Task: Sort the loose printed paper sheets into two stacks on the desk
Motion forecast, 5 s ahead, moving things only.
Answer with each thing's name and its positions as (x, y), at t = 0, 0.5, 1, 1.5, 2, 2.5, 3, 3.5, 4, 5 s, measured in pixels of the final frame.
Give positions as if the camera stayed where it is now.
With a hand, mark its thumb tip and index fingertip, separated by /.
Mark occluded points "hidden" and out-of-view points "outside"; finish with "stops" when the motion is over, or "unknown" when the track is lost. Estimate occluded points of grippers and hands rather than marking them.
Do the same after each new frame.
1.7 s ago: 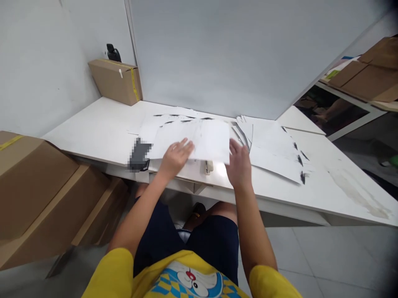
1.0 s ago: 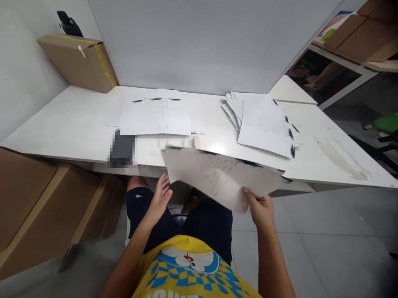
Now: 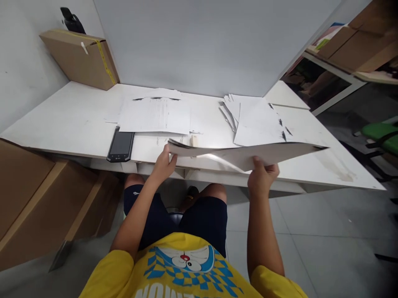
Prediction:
white printed sheets with black edge smudges: (239, 155) (228, 162) (226, 202) (227, 196) (230, 195) (233, 190) (231, 186) stops
left hand: (176, 155)/(177, 148) (177, 179)/(179, 171) (187, 211)/(192, 206) (188, 208)/(194, 196) (188, 207)/(191, 204) (186, 199)/(188, 194) (187, 162)/(201, 150) (185, 161)/(201, 152) (185, 162)/(201, 153) (189, 162)/(201, 152)
right hand: (255, 158)/(261, 156) (257, 175)/(260, 167) (258, 203)/(256, 198) (260, 197)/(258, 189) (265, 196)/(264, 188) (265, 192)/(265, 184) (262, 187)/(261, 179) (262, 187)/(261, 178) (262, 187)/(261, 178) (257, 189)/(259, 182)

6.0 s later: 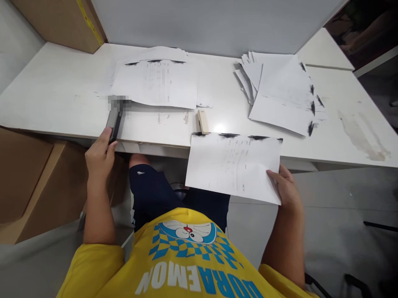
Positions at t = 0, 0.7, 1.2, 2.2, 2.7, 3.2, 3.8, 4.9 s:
white printed sheets with black edge smudges: (234, 166) (235, 167) (233, 167) (262, 173) (311, 111) (297, 102) (280, 91) (280, 91)
white printed sheets with black edge smudges: (154, 83) (154, 83) (154, 83) (154, 83) (154, 83) (154, 83) (154, 83) (173, 87)
black smartphone: (115, 120) (97, 121) (98, 120) (97, 124) (93, 125) stops
left hand: (116, 142)/(112, 128) (79, 138)/(91, 141) (77, 138)/(90, 145) (69, 137)/(89, 140) (102, 155)/(116, 156) (146, 172)/(144, 170) (144, 171)/(144, 170) (159, 157)/(159, 147)
right hand: (266, 170)/(267, 163) (266, 170)/(267, 162) (266, 170)/(267, 163) (302, 183)/(305, 176) (304, 138)/(306, 138) unknown

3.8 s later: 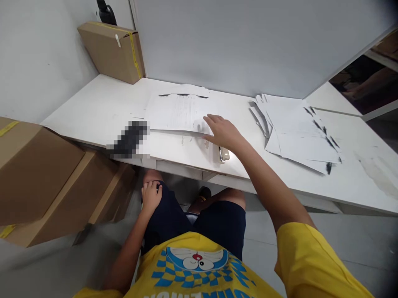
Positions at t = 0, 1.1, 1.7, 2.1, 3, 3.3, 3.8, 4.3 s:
white printed sheets with black edge smudges: (178, 112) (201, 114) (181, 173) (200, 191) (204, 184) (206, 182) (217, 175) (244, 140)
left hand: (159, 186)/(159, 185) (184, 174)/(184, 165) (180, 191)/(179, 201) unknown
right hand: (203, 135)/(202, 120) (223, 142)/(226, 147) (234, 188)/(222, 178) (250, 198)/(243, 185) (253, 196)/(252, 186) (256, 197)/(255, 186) (275, 193)/(277, 181) (301, 152)/(304, 138)

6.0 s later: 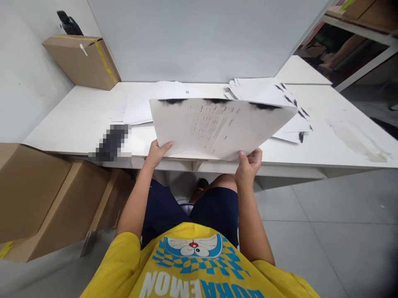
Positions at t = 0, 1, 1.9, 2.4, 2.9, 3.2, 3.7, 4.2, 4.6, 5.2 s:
white printed sheets with black edge smudges: (215, 128) (227, 180) (244, 169) (237, 174) (236, 172) (240, 173) (341, 129) (273, 110) (268, 106) (268, 106)
white sheets with a printed rectangular border: (140, 105) (140, 105) (140, 105) (140, 105) (140, 105) (140, 105) (140, 105) (140, 105) (140, 105) (165, 98)
left hand: (172, 142)/(170, 138) (192, 183)/(189, 175) (208, 174)/(201, 166) (197, 146)/(209, 140) (190, 151)/(206, 142) (189, 151)/(206, 141) (191, 153)/(207, 139) (181, 148)/(193, 129) (158, 120)/(159, 114) (146, 113)/(148, 107)
right hand: (241, 151)/(249, 147) (272, 188)/(273, 183) (257, 186)/(260, 180) (256, 183)/(261, 176) (256, 182)/(261, 176) (261, 183)/(267, 174) (331, 136)/(321, 125) (260, 93)/(251, 89) (223, 102)/(222, 101) (202, 112)/(199, 108)

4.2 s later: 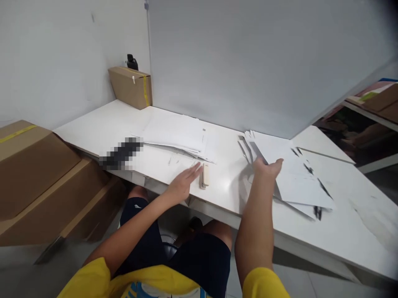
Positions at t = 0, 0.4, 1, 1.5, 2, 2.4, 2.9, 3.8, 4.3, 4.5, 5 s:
white sheets with a printed rectangular border: (174, 132) (174, 132) (184, 131) (176, 114) (188, 122) (188, 129) (183, 135) (181, 134) (182, 130) (188, 124) (166, 188)
left hand: (186, 177)/(202, 163) (173, 144)/(176, 139) (165, 136)/(169, 131) (159, 129)/(159, 128) (169, 136)/(171, 134) (171, 139)/(174, 136) (173, 143)/(178, 140) (178, 147)/(183, 144) (175, 142)/(179, 140) (172, 137)/(174, 139) (148, 181)/(148, 179)
right hand: (278, 150)/(269, 143) (238, 147)/(238, 145) (215, 149)/(214, 145) (202, 151)/(200, 144) (205, 151)/(201, 150) (201, 153)/(201, 150) (204, 152)/(201, 152) (205, 152)/(207, 154) (209, 148)/(206, 149) (215, 146)/(211, 146) (217, 196)/(215, 176)

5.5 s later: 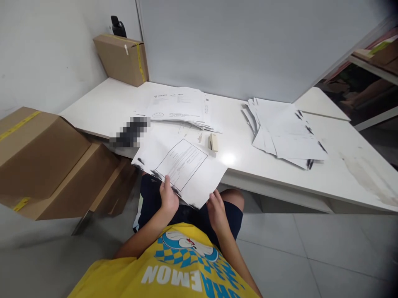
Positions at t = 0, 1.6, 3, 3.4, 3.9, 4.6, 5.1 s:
white sheets with a printed rectangular border: (181, 166) (200, 186) (250, 186) (251, 184) (251, 183) (251, 178) (257, 174)
right hand: (210, 192)/(208, 185) (231, 194)/(231, 188) (294, 197)/(293, 193) (292, 194)/(290, 190) (288, 188)/(287, 182) (289, 183)/(292, 181) (311, 182)/(310, 179)

